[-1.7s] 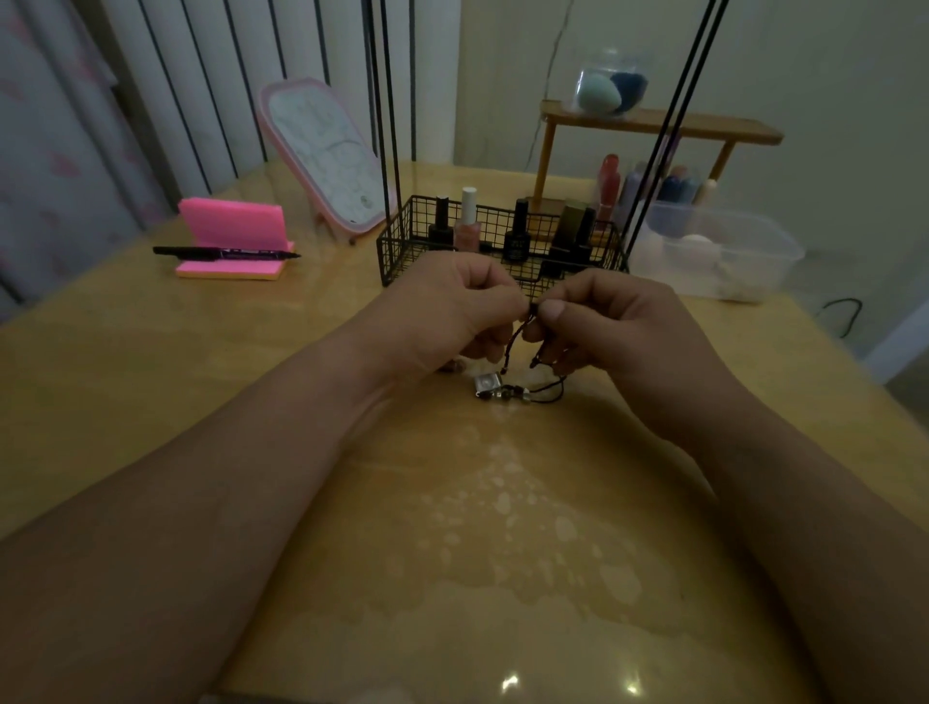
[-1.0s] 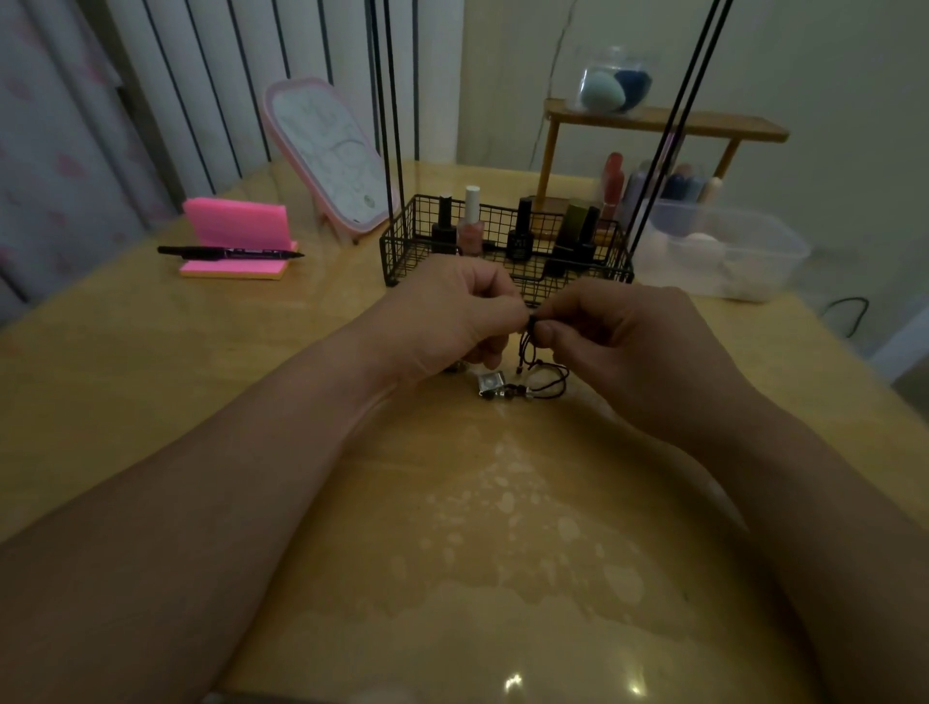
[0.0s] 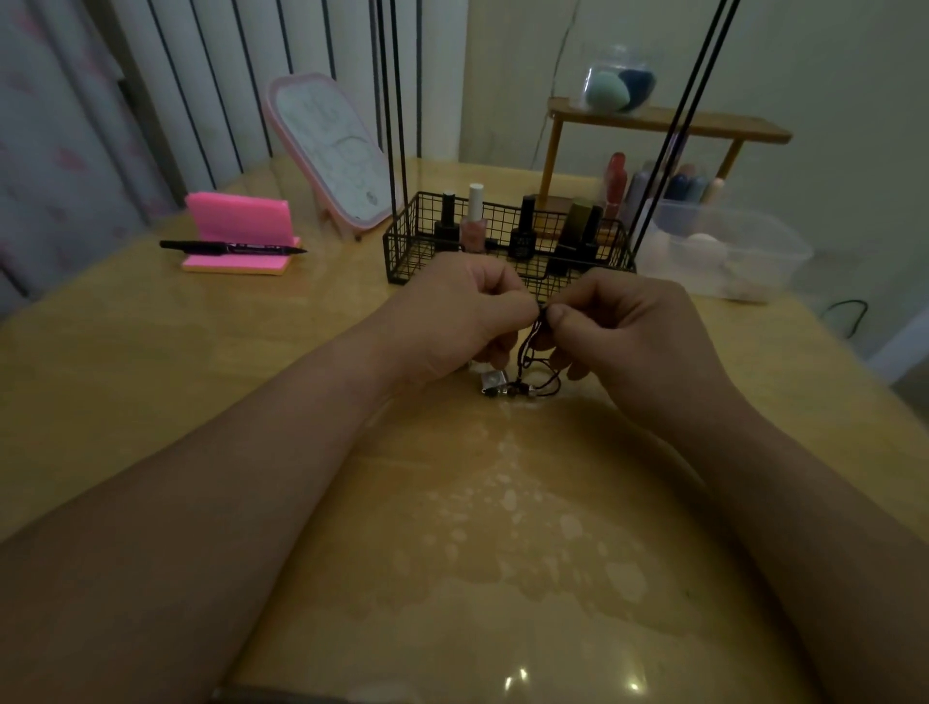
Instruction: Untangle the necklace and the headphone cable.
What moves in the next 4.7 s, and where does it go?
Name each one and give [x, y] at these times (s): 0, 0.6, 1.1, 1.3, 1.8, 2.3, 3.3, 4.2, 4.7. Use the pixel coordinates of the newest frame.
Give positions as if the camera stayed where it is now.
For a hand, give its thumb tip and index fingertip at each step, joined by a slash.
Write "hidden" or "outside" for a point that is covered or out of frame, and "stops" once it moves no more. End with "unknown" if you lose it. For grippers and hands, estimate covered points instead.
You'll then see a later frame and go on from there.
left hand: [527, 313]/[525, 323] [527, 331]/[524, 338] [525, 328]/[524, 334] [525, 331]/[525, 335] [525, 324]/[521, 333] [522, 327]/[522, 329] [519, 304]/[521, 303] [528, 313]/[525, 320] [527, 309]/[526, 322]
right hand: [554, 312]/[549, 320] [549, 338]/[544, 344] [551, 333]/[543, 337] [549, 332]/[542, 327] [547, 325]/[549, 321] [546, 336]/[543, 333] [564, 302]/[553, 300] [546, 321]/[546, 312] [553, 321]/[544, 297]

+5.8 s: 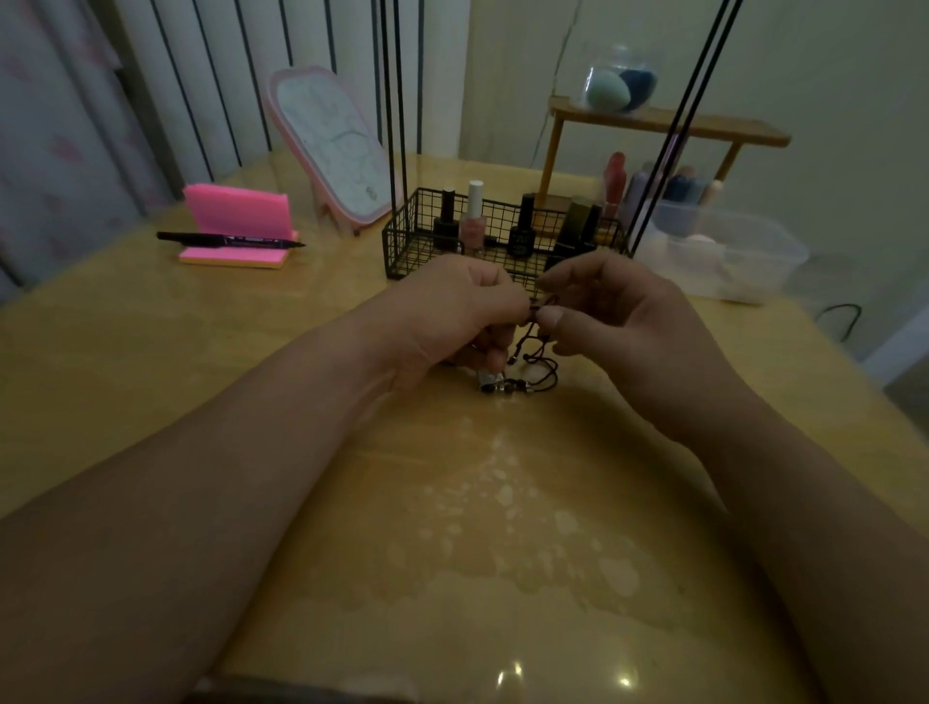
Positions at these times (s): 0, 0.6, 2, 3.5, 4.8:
black cord necklace with silver pendant: [530, 359] [532, 356] [529, 353] [529, 354] [549, 356]
left hand: [526, 314]/[517, 321] [524, 316]/[518, 321] [518, 299]/[521, 302] [518, 311]/[530, 292] [521, 305]/[514, 307]
right hand: [546, 315]/[542, 292] [570, 275]/[556, 278] [549, 317]/[551, 295] [541, 319]/[544, 310] [569, 291]/[550, 291]

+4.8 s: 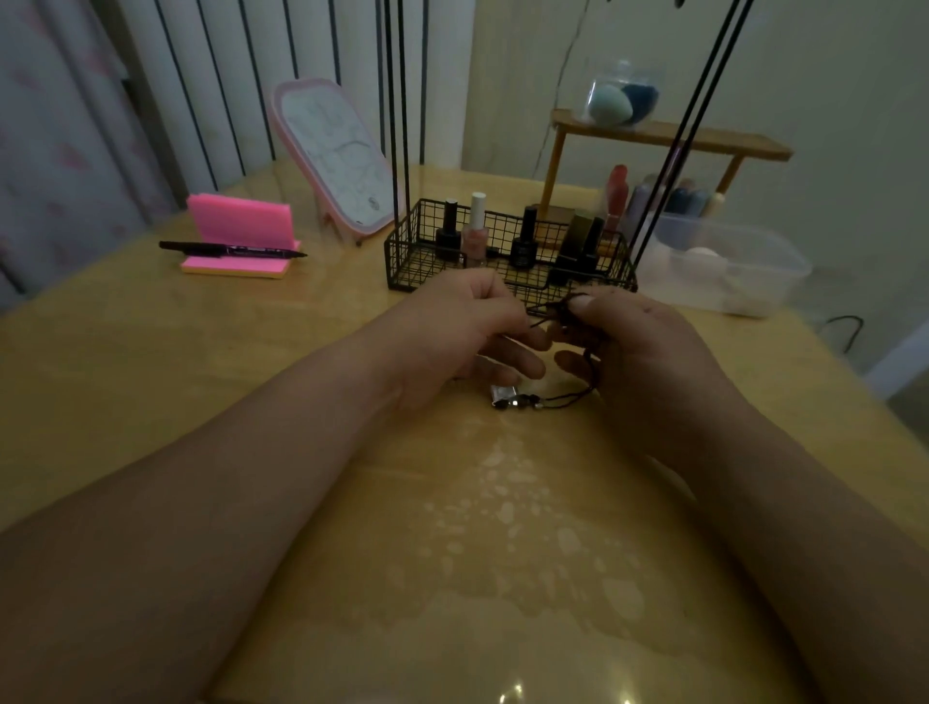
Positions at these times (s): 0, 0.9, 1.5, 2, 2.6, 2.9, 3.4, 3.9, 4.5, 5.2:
black cord necklace with silver pendant: [552, 370] [558, 370] [557, 361] [556, 363] [542, 365] [539, 373] [504, 374] [508, 373] [519, 386] [524, 347]
left hand: [524, 318]/[516, 321] [535, 305]/[527, 313] [545, 336]/[554, 311] [547, 338]/[562, 349] [569, 352]/[571, 324] [561, 339]/[565, 340] [537, 297]/[546, 306] [538, 304]/[542, 311] [544, 328]/[540, 330] [529, 295]/[530, 303]
right hand: [572, 304]/[553, 305] [585, 286]/[566, 294] [590, 288]/[589, 276] [648, 258]/[626, 248] [606, 274]/[578, 266] [604, 280]/[580, 273] [538, 318]/[543, 321] [555, 309]/[551, 304] [549, 329]/[545, 325] [609, 283]/[615, 275]

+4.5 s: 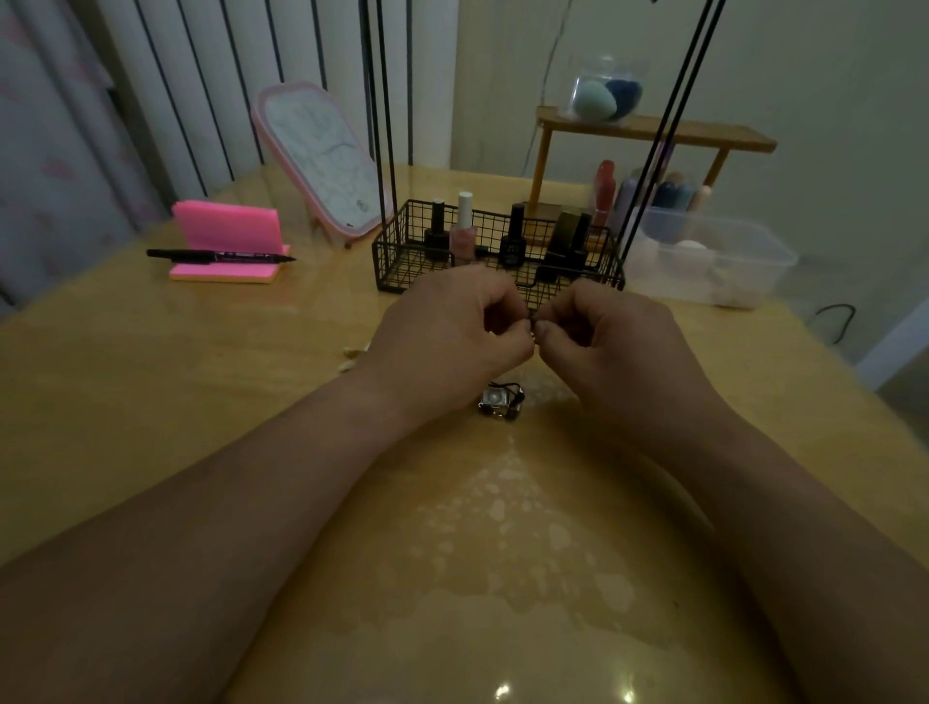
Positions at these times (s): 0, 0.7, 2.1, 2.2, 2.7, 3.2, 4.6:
black cord necklace with silver pendant: [508, 383] [512, 345] [505, 353] [508, 352] [527, 339] [523, 360] [526, 340]
left hand: [531, 326]/[527, 327] [515, 293]/[516, 300] [518, 302]/[512, 305] [512, 299]/[503, 303] [481, 279]/[495, 269] [528, 279]/[544, 283] [508, 290]/[513, 311]
right hand: [537, 327]/[532, 322] [593, 279]/[599, 270] [551, 310]/[553, 308] [574, 300]/[574, 300] [641, 278]/[627, 286] [554, 295]/[535, 308] [561, 303]/[546, 318]

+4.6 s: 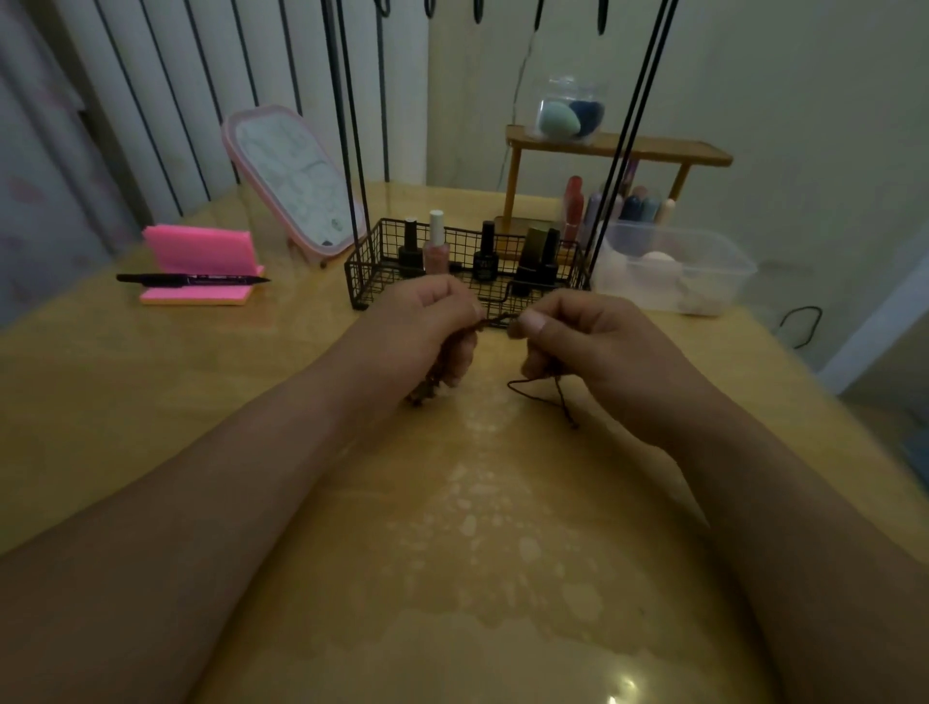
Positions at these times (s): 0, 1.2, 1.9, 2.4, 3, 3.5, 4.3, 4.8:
black cord necklace with silver pendant: [493, 356] [483, 370] [487, 372] [485, 373] [491, 383] stops
left hand: [475, 307]/[480, 328] [493, 331]/[501, 335] [492, 328]/[497, 311] [478, 306]/[486, 305] [502, 340]/[505, 347] [499, 345]/[490, 354] stops
right hand: [527, 318]/[513, 333] [516, 326]/[513, 323] [517, 326]/[513, 328] [528, 324]/[526, 327] [513, 344]/[512, 343] [508, 346]/[510, 348] stops

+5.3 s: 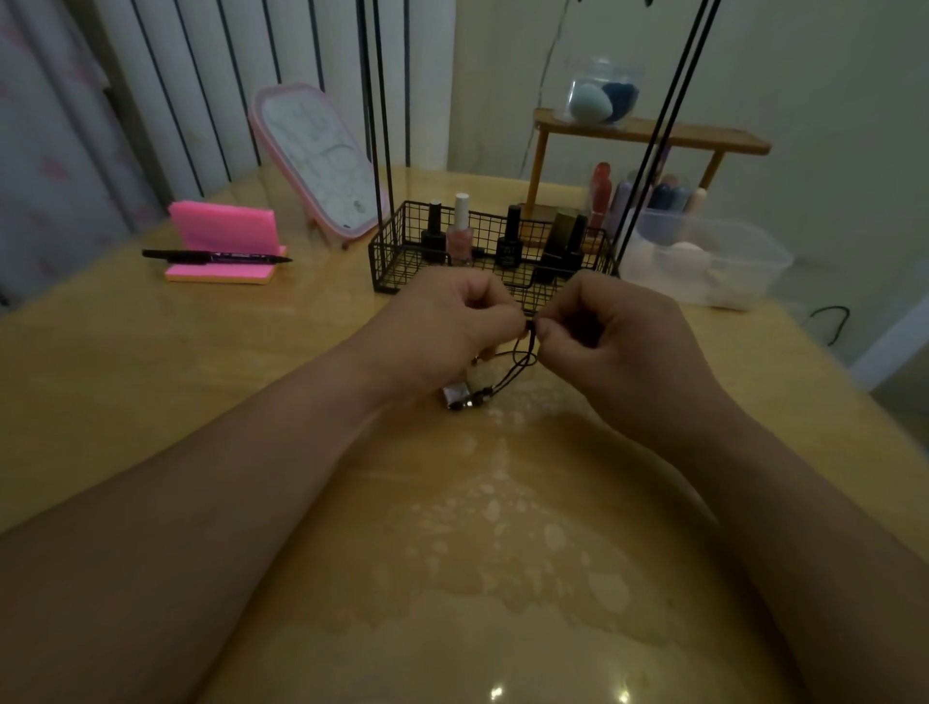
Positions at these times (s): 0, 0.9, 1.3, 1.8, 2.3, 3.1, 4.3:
left hand: [519, 322]/[514, 335] [520, 335]/[514, 337] [523, 342]/[524, 349] [512, 319]/[508, 328] [514, 328]/[511, 335] [519, 313]/[513, 325] [510, 319]/[508, 329]
right hand: [538, 332]/[541, 329] [535, 340]/[533, 341] [536, 352]/[532, 348] [541, 330]/[536, 335] [532, 334]/[532, 337] [542, 322]/[542, 328] [545, 310]/[535, 325]

